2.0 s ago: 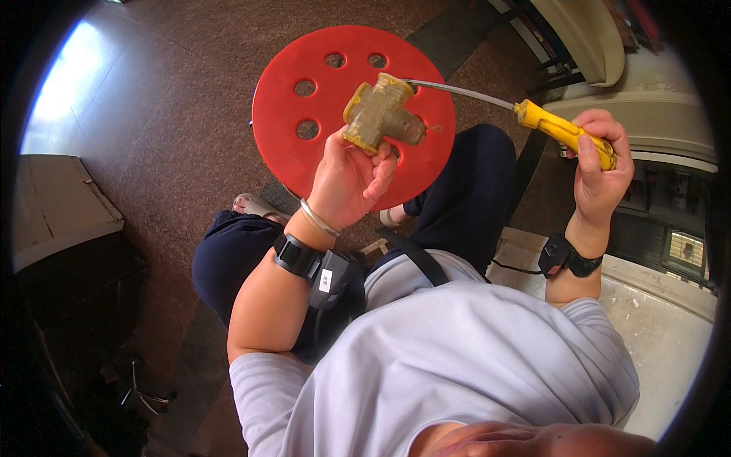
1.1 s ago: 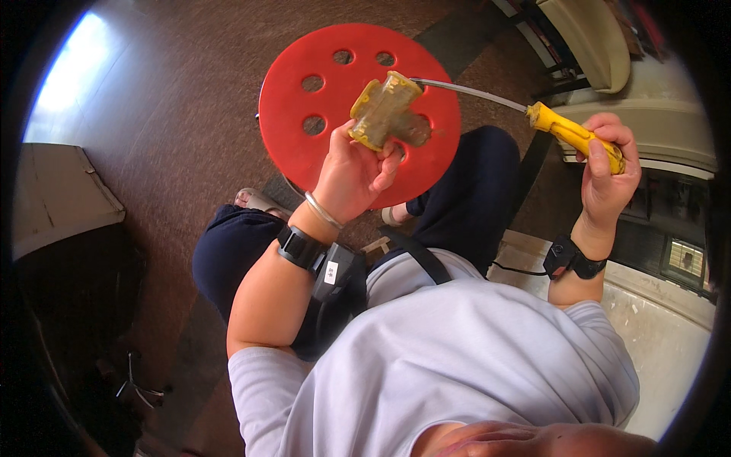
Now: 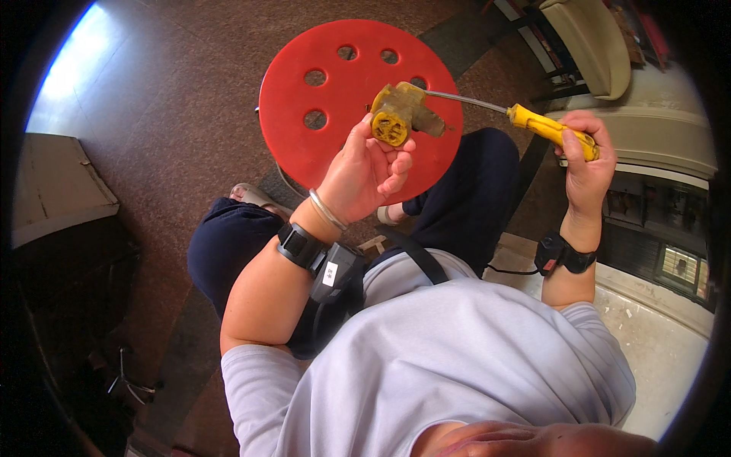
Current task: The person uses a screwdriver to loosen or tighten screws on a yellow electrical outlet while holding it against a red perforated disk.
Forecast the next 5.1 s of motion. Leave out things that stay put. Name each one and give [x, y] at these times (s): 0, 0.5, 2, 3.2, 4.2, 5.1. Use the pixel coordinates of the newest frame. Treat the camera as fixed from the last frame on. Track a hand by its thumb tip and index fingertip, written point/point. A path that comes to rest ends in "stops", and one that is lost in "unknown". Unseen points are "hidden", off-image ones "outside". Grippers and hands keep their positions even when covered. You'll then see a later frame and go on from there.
yellow translucent electrical outlet: [399, 115] [398, 119] [396, 115] [387, 115] [381, 117] [395, 131]
yellow-handled screwdriver: [520, 115] [537, 114] [533, 102] [500, 125] [493, 142] [523, 136]
left hand: [364, 115]/[409, 147] [374, 112]/[423, 138] [404, 127]/[387, 101] [401, 129]/[382, 104] [402, 129]/[383, 107] [420, 145]/[396, 125]
right hand: [565, 131]/[569, 128] [582, 130]/[583, 129] [570, 122]/[577, 113] [523, 132]/[515, 132] [514, 154]/[513, 153] [545, 148]/[541, 135]

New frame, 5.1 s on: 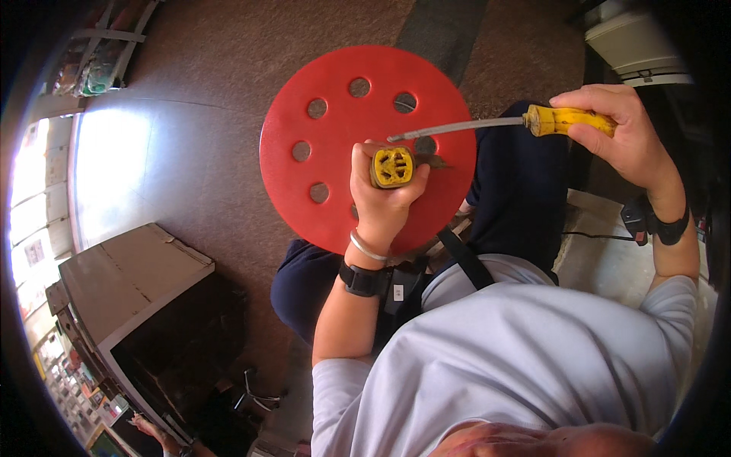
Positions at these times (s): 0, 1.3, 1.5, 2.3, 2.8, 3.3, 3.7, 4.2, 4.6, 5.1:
yellow translucent electrical outlet: [393, 167] [394, 161] [390, 160] [387, 155] [391, 163] [393, 169] [389, 173] [388, 176] [387, 170] [390, 186]
yellow-handled screwdriver: [539, 120] [530, 153] [525, 153] [514, 160] [508, 127] [529, 128] [534, 107] stops
left hand: [427, 169]/[391, 160] [423, 160]/[391, 152] [421, 157]/[390, 150] [413, 150]/[384, 144] [424, 162]/[395, 154] [431, 170]/[391, 158] [412, 189]/[397, 155] [378, 195]/[387, 147] [380, 187]/[385, 142] [368, 206]/[392, 156]
right hand: [571, 130]/[563, 108] [559, 157]/[554, 159] [552, 160]/[545, 158] [538, 167]/[527, 165] [539, 143]/[522, 136] [552, 148]/[540, 139] [545, 125]/[545, 118] stops

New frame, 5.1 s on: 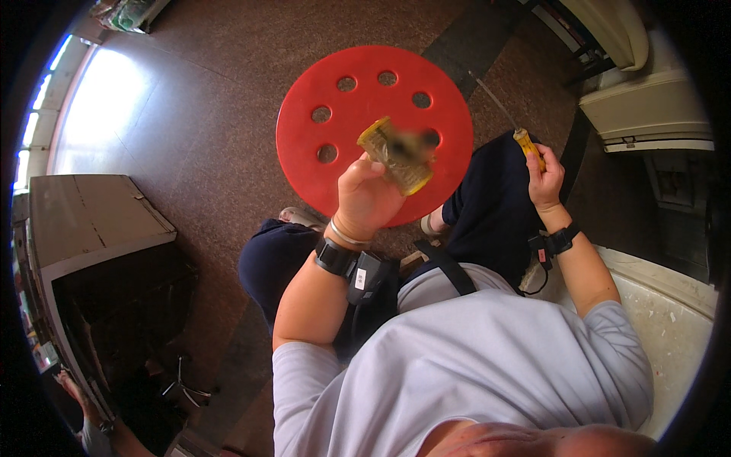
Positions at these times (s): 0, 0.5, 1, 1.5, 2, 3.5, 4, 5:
yellow translucent electrical outlet: [397, 155] [404, 157] [399, 152] [392, 140] [377, 126] [379, 124] [381, 125] [387, 127]
left hand: [376, 166]/[405, 132] [380, 163]/[415, 138] [373, 156]/[409, 131] [369, 139]/[394, 120] [347, 128]/[382, 116] [373, 129]/[383, 111] [377, 132]/[387, 114] [384, 133]/[389, 116]

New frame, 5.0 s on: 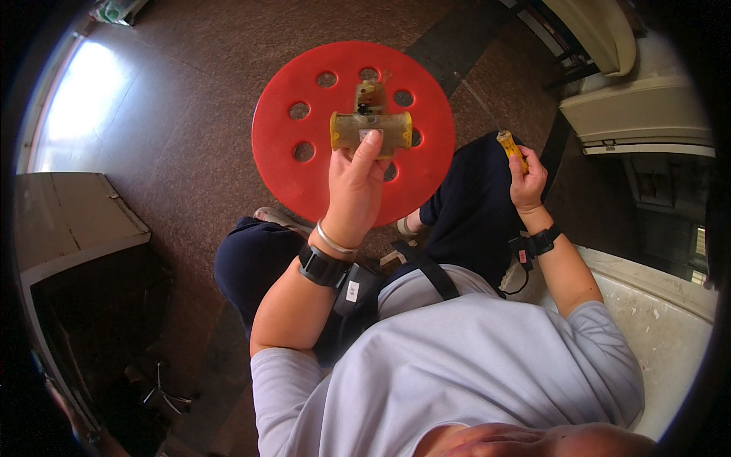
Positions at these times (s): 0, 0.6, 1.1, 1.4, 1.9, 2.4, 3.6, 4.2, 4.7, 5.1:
yellow translucent electrical outlet: [371, 126] [379, 130] [391, 134] [399, 139] [399, 143] [387, 137] [366, 145] [357, 144] [356, 142] [349, 152]
yellow-handled screwdriver: [505, 138] [505, 138] [504, 139] [502, 139] [502, 140] [501, 139] [510, 155] [497, 173] [498, 169] [489, 182]
left hand: [368, 132]/[374, 115] [375, 139]/[383, 119] [383, 147]/[393, 124] [386, 149]/[402, 128] [376, 144]/[403, 129] [360, 137]/[393, 124] [346, 136]/[358, 125] [329, 131]/[360, 126] [321, 128]/[353, 118] [309, 125]/[352, 122]
right hand: [512, 154]/[514, 150] [512, 155]/[514, 150] [511, 155]/[514, 150] [511, 155]/[513, 150] [510, 155]/[513, 150] [509, 155]/[510, 150] [546, 172]/[539, 143] [526, 194]/[524, 165] [531, 196]/[529, 163] [525, 208]/[524, 174]

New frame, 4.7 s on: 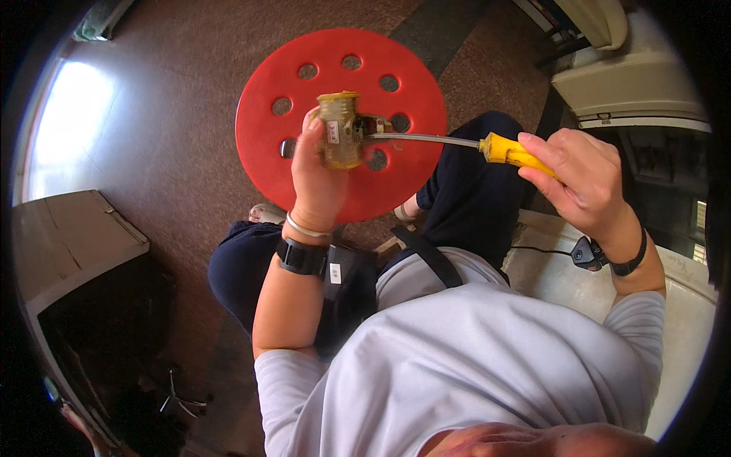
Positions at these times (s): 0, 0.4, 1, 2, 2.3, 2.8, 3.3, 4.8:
yellow translucent electrical outlet: [343, 130] [336, 141] [331, 140] [329, 143] [337, 134] [356, 130] [325, 135] [375, 162]
yellow-handled screwdriver: [495, 147] [486, 162] [479, 147] [464, 123] [449, 109] [440, 100] [424, 105] [376, 87]
left hand: [305, 119]/[338, 106] [293, 117]/[337, 110] [291, 124]/[330, 109] [283, 126]/[327, 115] [290, 123]/[338, 106] [305, 115]/[362, 98] [292, 121]/[333, 112] [344, 135]/[397, 138]
right hand: [531, 174]/[527, 139] [526, 187]/[522, 151] [511, 167]/[513, 139] [485, 137]/[484, 141] [473, 128]/[465, 140] [465, 121]/[448, 131] [451, 127]/[436, 142] [379, 139]/[389, 145]

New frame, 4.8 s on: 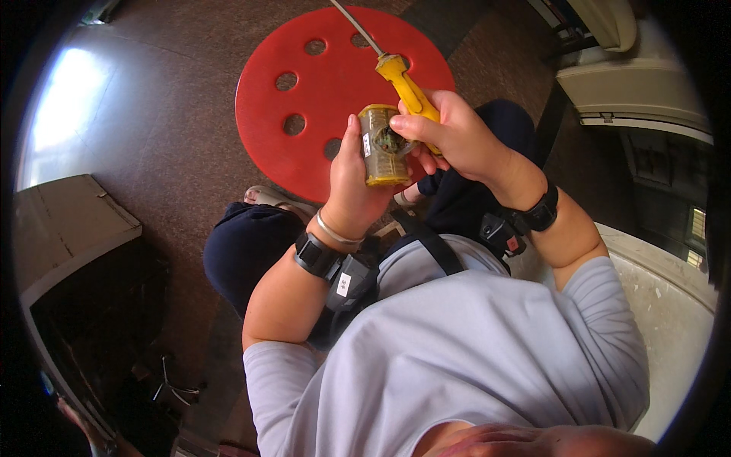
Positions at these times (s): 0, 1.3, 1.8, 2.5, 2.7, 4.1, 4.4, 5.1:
yellow translucent electrical outlet: [384, 145] [378, 150] [368, 154] [371, 144] stops
yellow-handled screwdriver: [392, 67] [369, 68] [355, 76] [386, 84] [388, 83] [383, 88] stops
left hand: [352, 116]/[408, 121] [347, 118]/[401, 126] [353, 120]/[394, 123] [340, 116]/[391, 109] [332, 115]/[385, 109] [330, 115]/[377, 107] stops
right hand: [393, 121]/[401, 129] [367, 123]/[386, 121] [356, 137]/[379, 128] [383, 170]/[385, 130] [385, 169]/[389, 131] [390, 165]/[384, 135] [384, 165]/[383, 134] [385, 173]/[385, 135]

